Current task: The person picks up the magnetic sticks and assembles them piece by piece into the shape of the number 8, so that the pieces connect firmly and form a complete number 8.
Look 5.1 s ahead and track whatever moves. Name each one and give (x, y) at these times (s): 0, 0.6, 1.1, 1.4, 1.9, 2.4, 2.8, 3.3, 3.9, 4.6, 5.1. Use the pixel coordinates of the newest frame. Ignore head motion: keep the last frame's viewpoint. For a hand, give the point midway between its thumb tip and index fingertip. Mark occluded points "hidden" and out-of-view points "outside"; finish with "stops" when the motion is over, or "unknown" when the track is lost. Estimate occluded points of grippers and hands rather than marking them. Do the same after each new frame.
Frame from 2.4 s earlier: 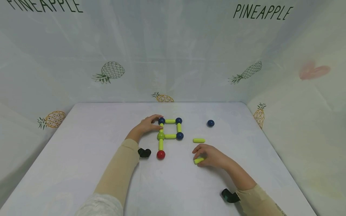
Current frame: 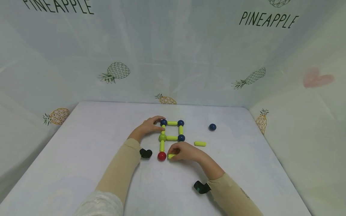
right hand: (170, 160) (169, 160) (173, 159) (178, 158) (187, 152) (198, 139) (205, 132) (213, 128) (215, 128) (216, 128) (214, 130)

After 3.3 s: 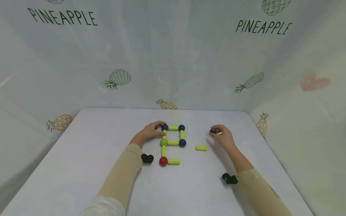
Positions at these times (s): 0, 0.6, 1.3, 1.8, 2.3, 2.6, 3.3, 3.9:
dark blue magnetic ball: (214, 130) (213, 131) (214, 131) (212, 132) (205, 135) (202, 137) (196, 141) (192, 145)
right hand: (213, 132) (215, 132) (216, 132) (214, 133) (207, 137) (203, 139) (197, 142) (193, 148)

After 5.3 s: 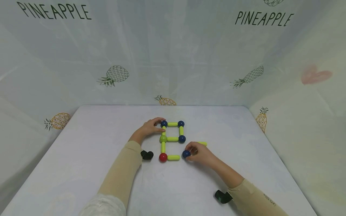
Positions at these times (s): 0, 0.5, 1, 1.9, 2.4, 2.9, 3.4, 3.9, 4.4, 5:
lime green magnetic stick: (202, 143) (202, 143) (202, 143) (202, 143) (200, 143) (199, 143) (198, 142) (192, 140) (187, 142) (184, 144)
right hand: (187, 157) (185, 158) (185, 159) (195, 146) (199, 144) (199, 144) (196, 144) (191, 141) (186, 140) (184, 142)

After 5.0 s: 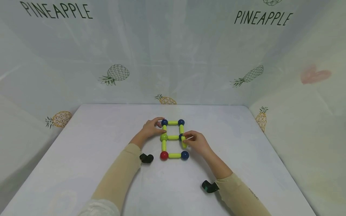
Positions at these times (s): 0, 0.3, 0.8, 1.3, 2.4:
left hand: (165, 125) (166, 125) (167, 126) (166, 125) (163, 136)

